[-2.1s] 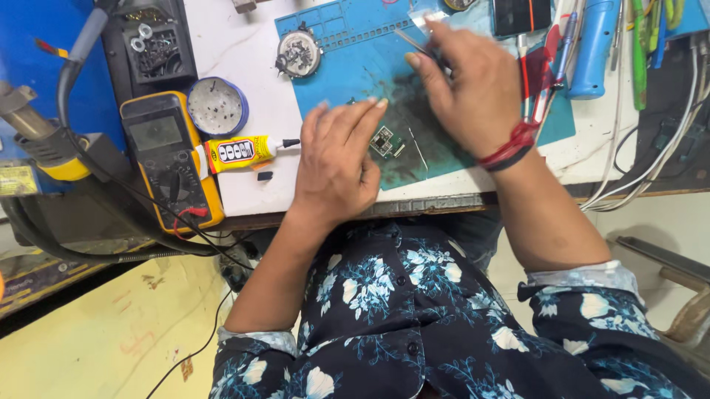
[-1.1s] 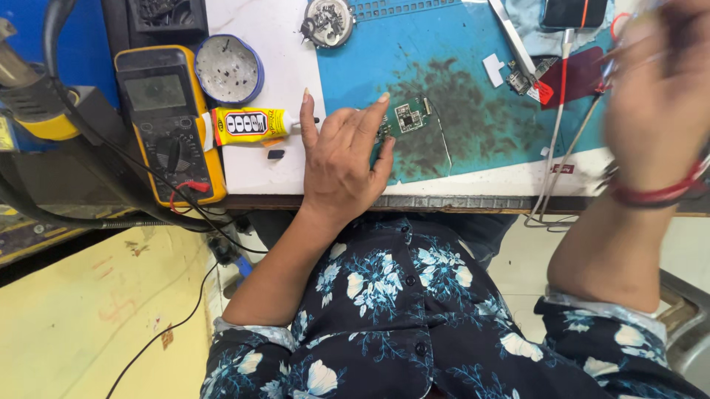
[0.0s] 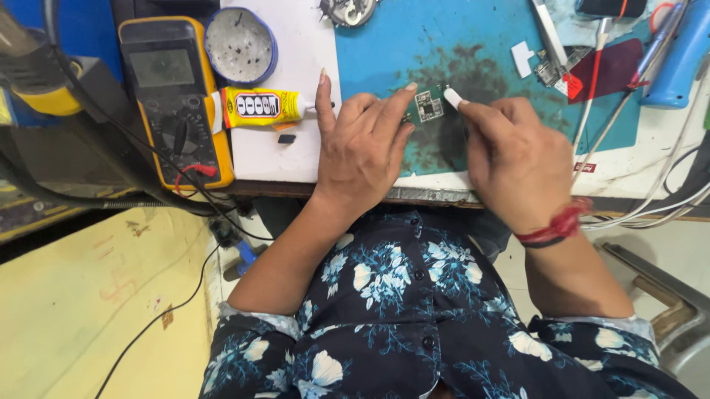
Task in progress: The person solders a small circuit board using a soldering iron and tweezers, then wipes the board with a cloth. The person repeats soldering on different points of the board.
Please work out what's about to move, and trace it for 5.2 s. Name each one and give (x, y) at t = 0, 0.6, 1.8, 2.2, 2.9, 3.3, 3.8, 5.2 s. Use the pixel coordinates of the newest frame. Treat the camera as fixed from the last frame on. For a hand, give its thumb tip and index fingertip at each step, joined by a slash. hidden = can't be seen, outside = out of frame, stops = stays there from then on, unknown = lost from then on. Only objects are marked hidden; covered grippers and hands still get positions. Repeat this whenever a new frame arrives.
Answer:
red and white toothbrush: (460, 104) (428, 121) (425, 125) (424, 124) (430, 108) (423, 115) (431, 109) (534, 47)
light blue cloth: (568, 24) (568, 24) (568, 24) (568, 24) (568, 24) (568, 24) (568, 24) (585, 15)
right hand: (472, 132)/(462, 108) (451, 154)/(433, 124) (445, 149)/(433, 126) (451, 145)/(437, 121) (448, 131)/(436, 113) (440, 136)/(425, 119) (454, 130)/(441, 116) outside/(640, 9)

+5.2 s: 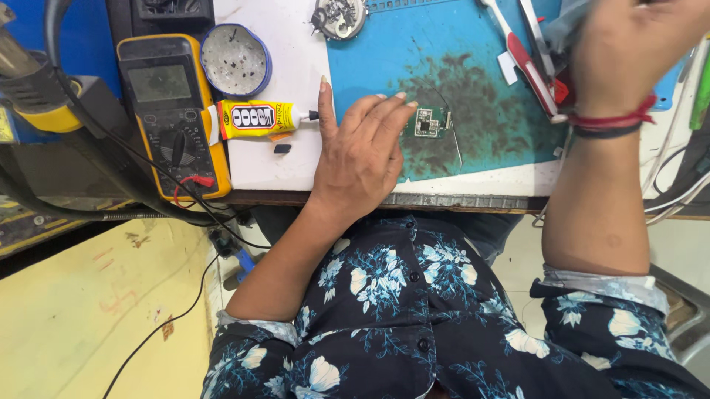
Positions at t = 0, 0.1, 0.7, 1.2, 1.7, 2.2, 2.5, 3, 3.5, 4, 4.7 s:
small green circuit board: (414, 121) (413, 122) (399, 120) (399, 117) (400, 115) (400, 112) (409, 114) (410, 112) hidden hidden hidden
light blue cloth: (567, 24) (586, 14) (440, 113) (435, 119) (434, 119) (426, 128) (441, 129) (440, 135) (439, 120) (438, 113) (437, 82)
left hand: (396, 145)/(409, 104) (395, 141)/(404, 98) (393, 135)/(399, 85) (394, 139)/(398, 90) (392, 141)/(397, 93) (380, 143)/(393, 94) (395, 137)/(396, 94) stops
right hand: outside/(622, 16) outside/(634, 14) (410, 167)/(411, 120) (402, 171)/(421, 113) (408, 168)/(420, 115) (400, 168)/(407, 118) (405, 170)/(426, 116) (404, 170)/(424, 116) (404, 174)/(419, 117) (404, 169)/(419, 116) (406, 165)/(418, 112)

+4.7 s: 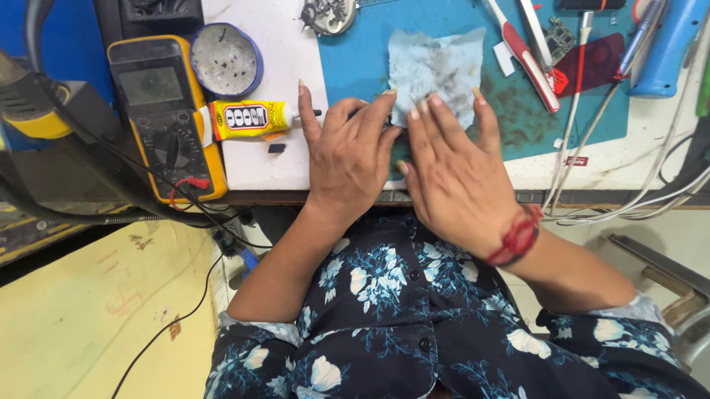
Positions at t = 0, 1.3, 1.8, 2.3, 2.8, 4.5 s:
small green circuit board: hidden hidden (390, 118) (391, 120) (391, 120) (409, 106)
light blue cloth: (435, 75) (435, 97) (440, 95) (438, 99) (439, 71) outside
right hand: (406, 161)/(417, 107) (407, 173)/(423, 120) (418, 157)/(419, 120) (426, 139)/(423, 121) (411, 138)/(409, 106) unknown

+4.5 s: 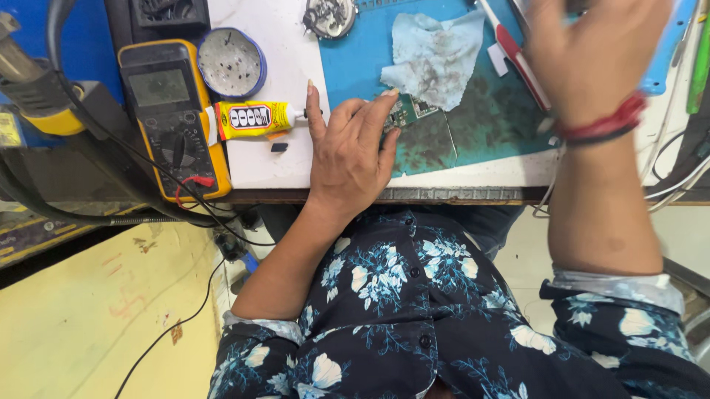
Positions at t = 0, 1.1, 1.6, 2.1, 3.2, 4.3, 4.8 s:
small green circuit board: (408, 111) (411, 103) (408, 94) (401, 76) (406, 101) (407, 111) (403, 112)
grey soldering iron: hidden hidden hidden outside (521, 166) (484, 173) (505, 184)
left hand: (396, 133)/(390, 91) (387, 131)/(380, 110) (139, 114)/(116, 73) outside (419, 152)/(391, 91) (421, 159)/(389, 77) (394, 151)/(389, 131)

